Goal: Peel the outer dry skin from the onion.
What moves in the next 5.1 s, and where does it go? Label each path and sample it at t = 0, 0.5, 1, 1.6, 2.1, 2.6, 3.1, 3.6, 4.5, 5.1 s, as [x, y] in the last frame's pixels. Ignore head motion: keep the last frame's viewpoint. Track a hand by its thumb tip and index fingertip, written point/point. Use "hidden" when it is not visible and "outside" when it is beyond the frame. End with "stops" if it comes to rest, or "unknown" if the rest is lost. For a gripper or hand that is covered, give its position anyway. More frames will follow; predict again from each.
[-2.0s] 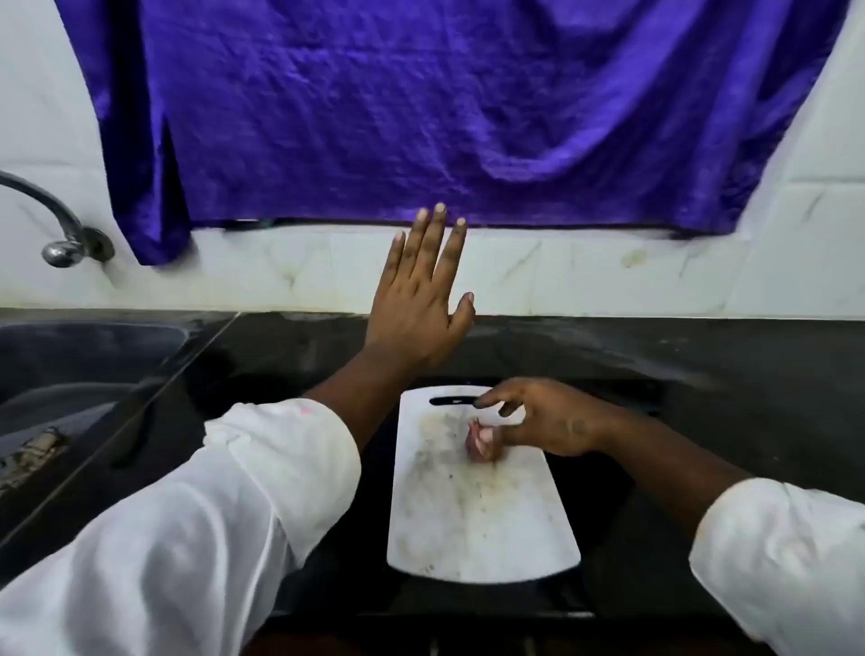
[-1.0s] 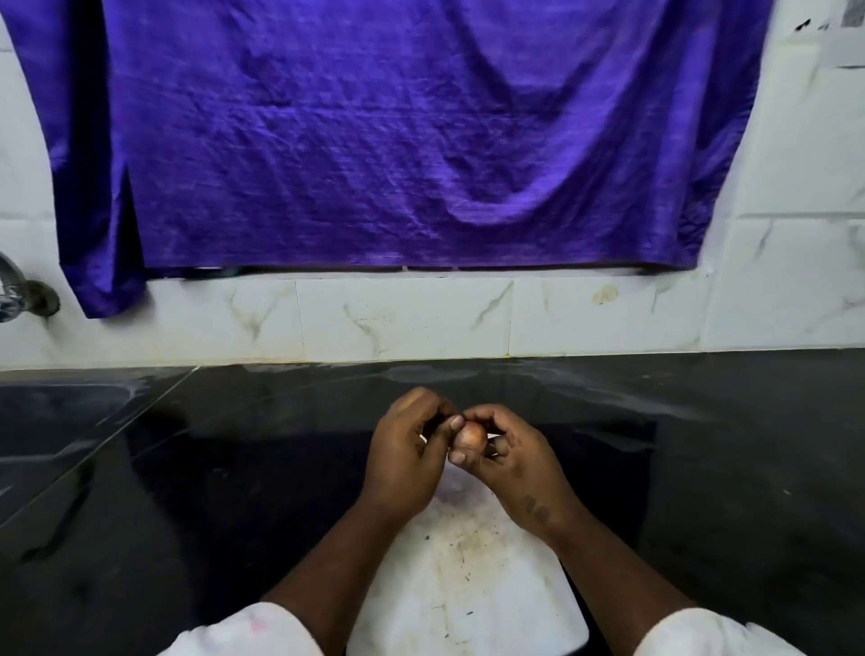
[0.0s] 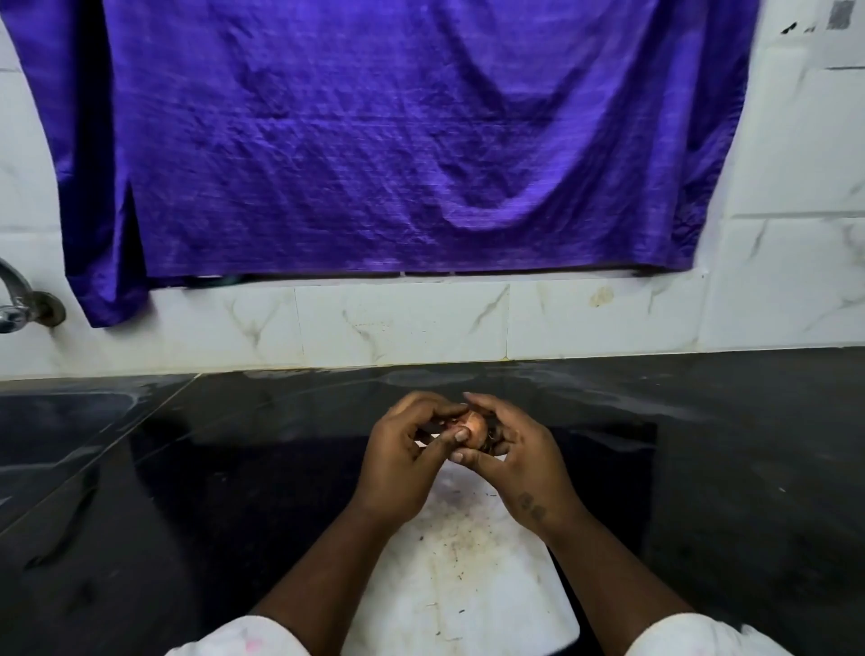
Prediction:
small red onion: [472, 430] [472, 428] [475, 426] [484, 413] [481, 420] [481, 421] [477, 429] [467, 426] [469, 426] [461, 425]
white plastic cutting board: [457, 552] [457, 552] [457, 552] [457, 552] [457, 552] [452, 527] [447, 511] stops
reddish piece of onion skin: hidden hidden hidden [430, 417] [431, 494] stops
left hand: [457, 427]/[463, 408] [449, 421]/[450, 419] [452, 428]/[451, 423] [434, 416]/[436, 414] [470, 452]/[457, 472] [463, 540]/[457, 435] [461, 500]/[458, 464] [449, 429]/[458, 403] [465, 443]/[450, 421] [445, 418]/[450, 410]
right hand: [450, 454]/[464, 396] [454, 452]/[469, 412] [455, 447]/[466, 405] [467, 433]/[483, 393] [460, 440]/[473, 396] [458, 438]/[475, 397] [452, 455]/[467, 411] [453, 447]/[463, 397] [456, 456]/[464, 407] [457, 451]/[473, 399]

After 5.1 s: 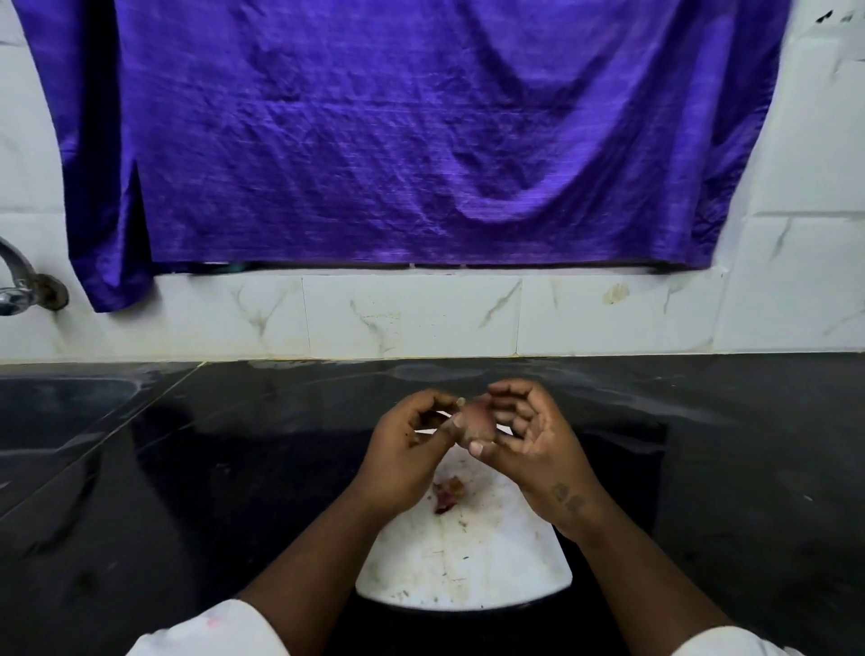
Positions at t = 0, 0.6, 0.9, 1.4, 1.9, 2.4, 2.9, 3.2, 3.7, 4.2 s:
small red onion: [476, 422] [474, 430] [476, 426] [474, 427] [486, 412] [481, 419] [482, 421] [481, 431] [485, 436] [493, 428]
left hand: [459, 414]/[464, 406] [451, 420]/[456, 412] [451, 416]/[459, 411] [453, 419]/[458, 418] [474, 408]/[475, 401] [451, 400]/[458, 411] [501, 443]/[486, 397] [502, 454]/[481, 415] [502, 458]/[483, 424] [490, 449]/[495, 404]
right hand: [471, 449]/[489, 396] [470, 452]/[469, 407] [472, 446]/[472, 404] [472, 449]/[469, 407] [484, 432]/[481, 389] [478, 432]/[484, 389] [487, 426]/[495, 404] [494, 418]/[496, 417] [499, 410]/[495, 418] [512, 398]/[507, 413]

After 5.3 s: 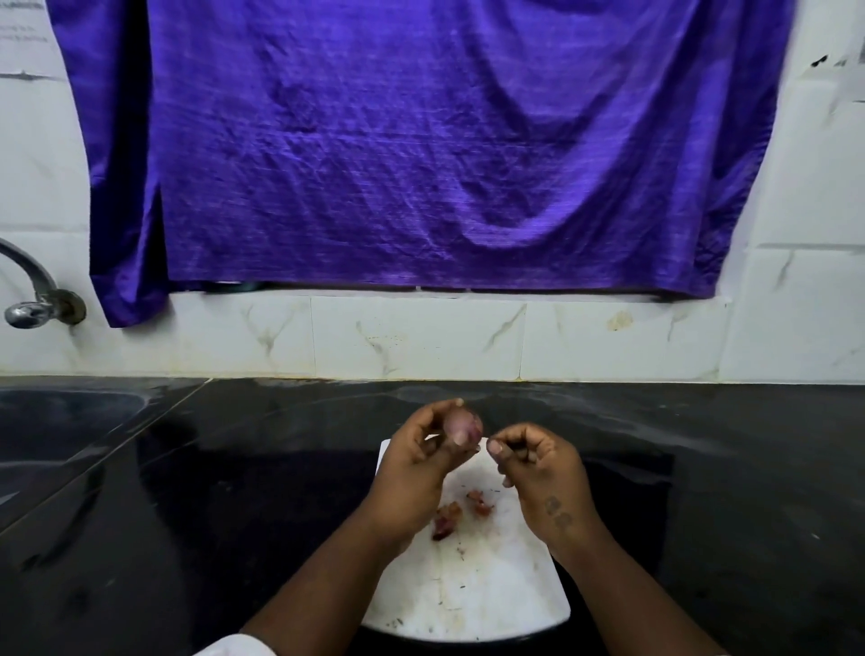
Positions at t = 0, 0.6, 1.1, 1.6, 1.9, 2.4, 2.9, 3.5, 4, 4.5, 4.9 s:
small red onion: [464, 427] [465, 446] [471, 453] [482, 451] [474, 441] [479, 452] [472, 439] [476, 448] [471, 448] [472, 448] [470, 438]
left hand: [470, 433]/[467, 404] [480, 455]/[472, 427] [490, 470]/[473, 437] [490, 457]/[486, 424] [480, 442]/[478, 417] [505, 480]/[490, 419] [472, 440]/[480, 420] [456, 432]/[485, 435] [451, 424]/[476, 438] [469, 421]/[481, 425] [472, 436]/[481, 417]
right hand: [491, 447]/[490, 447] [494, 441]/[488, 427] [493, 449]/[489, 442] [504, 442]/[498, 439] [498, 435]/[491, 423] [501, 442]/[496, 442] [500, 437]/[497, 442] [501, 440]/[498, 441] [489, 435]/[488, 435] stops

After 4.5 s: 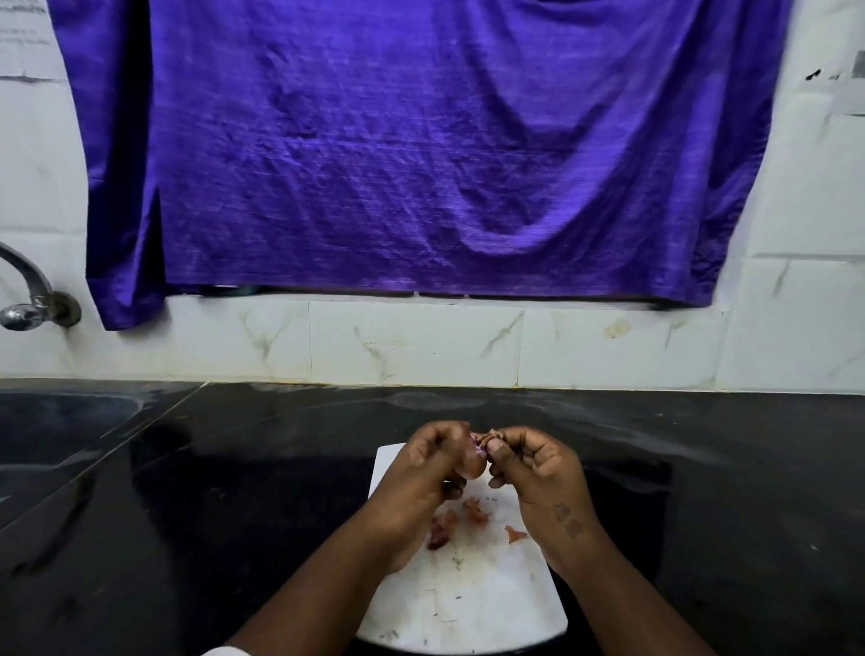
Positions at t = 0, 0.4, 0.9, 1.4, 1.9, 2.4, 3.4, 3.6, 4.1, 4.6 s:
small red onion: [469, 456] [467, 445] [468, 450] [450, 429] [462, 453] [470, 464] [465, 464] [468, 467] [468, 454] [464, 452]
left hand: [466, 429]/[478, 433] [468, 444]/[478, 425] [462, 444]/[477, 436] [433, 429]/[457, 405] [442, 443]/[472, 429] [458, 448]/[477, 440] [453, 440]/[477, 445] [457, 443]/[480, 448] [484, 451]/[475, 432] [473, 467]/[471, 429]
right hand: [491, 441]/[486, 446] [490, 441]/[486, 449] [494, 441]/[489, 449] [472, 492]/[457, 474] [481, 452]/[480, 435] [483, 467]/[478, 450] [483, 464]/[474, 448] [489, 464]/[480, 453] [494, 456]/[490, 453] [495, 454]/[489, 455]

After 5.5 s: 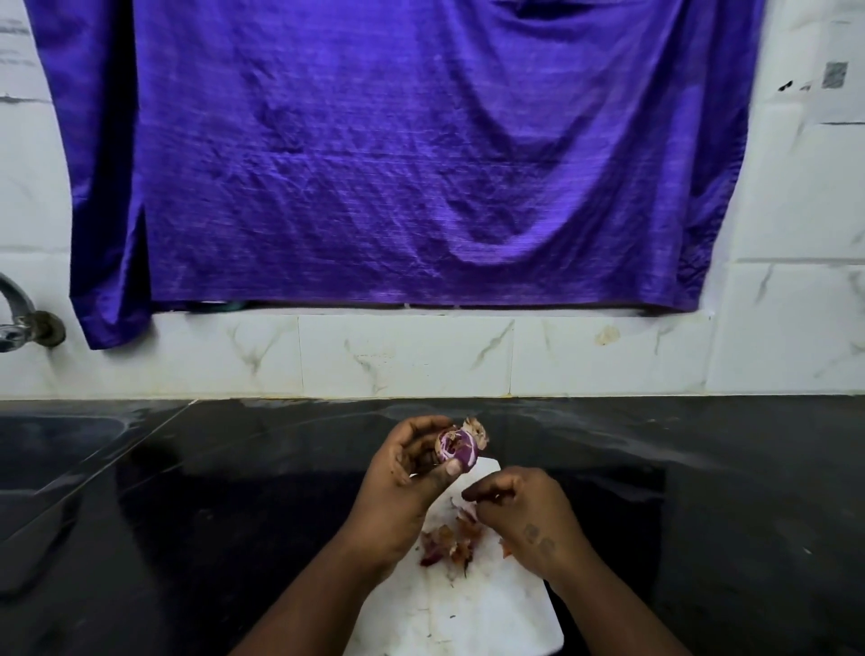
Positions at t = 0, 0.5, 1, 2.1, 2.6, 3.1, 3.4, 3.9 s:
small red onion: [457, 448] [460, 464] [463, 474] [471, 464] [470, 466] [466, 469] [463, 476] [473, 470]
left hand: [461, 466]/[450, 422] [469, 477]/[462, 444] [470, 495]/[470, 458] [470, 485]/[465, 444] [461, 473]/[462, 444] [480, 484]/[472, 444] stops
right hand: [480, 507]/[463, 499] [484, 458]/[485, 449] [480, 477]/[470, 458] [485, 489]/[475, 482] [492, 447]/[483, 428] [488, 457]/[476, 443] [481, 467]/[468, 446] [499, 464]/[489, 446]

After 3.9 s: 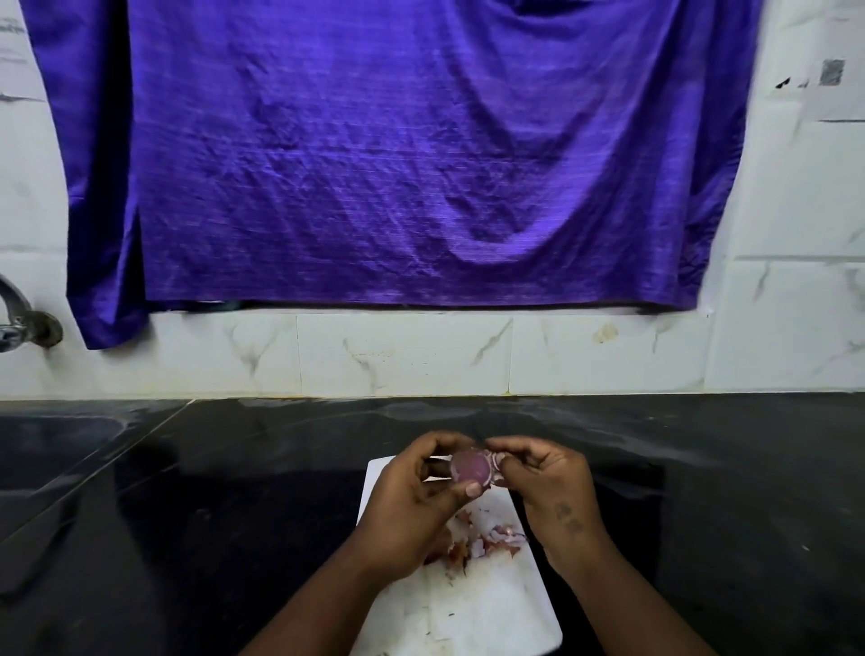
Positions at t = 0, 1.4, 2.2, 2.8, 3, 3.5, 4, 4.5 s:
small red onion: [472, 468] [460, 481] [460, 476] [469, 473] [465, 464] [458, 453] [468, 474] [470, 481]
left hand: [475, 486]/[474, 448] [480, 508]/[459, 472] [481, 503]/[463, 462] [480, 496]/[473, 454] [471, 484]/[467, 443] [459, 467]/[460, 430] [463, 484]/[471, 449] [468, 487]/[478, 457]
right hand: [498, 462]/[488, 444] [480, 479]/[465, 453] [484, 471]/[471, 457] [486, 471]/[481, 456] [497, 465]/[491, 448] [495, 471]/[476, 474] [484, 464]/[478, 452] [485, 468]/[473, 457]

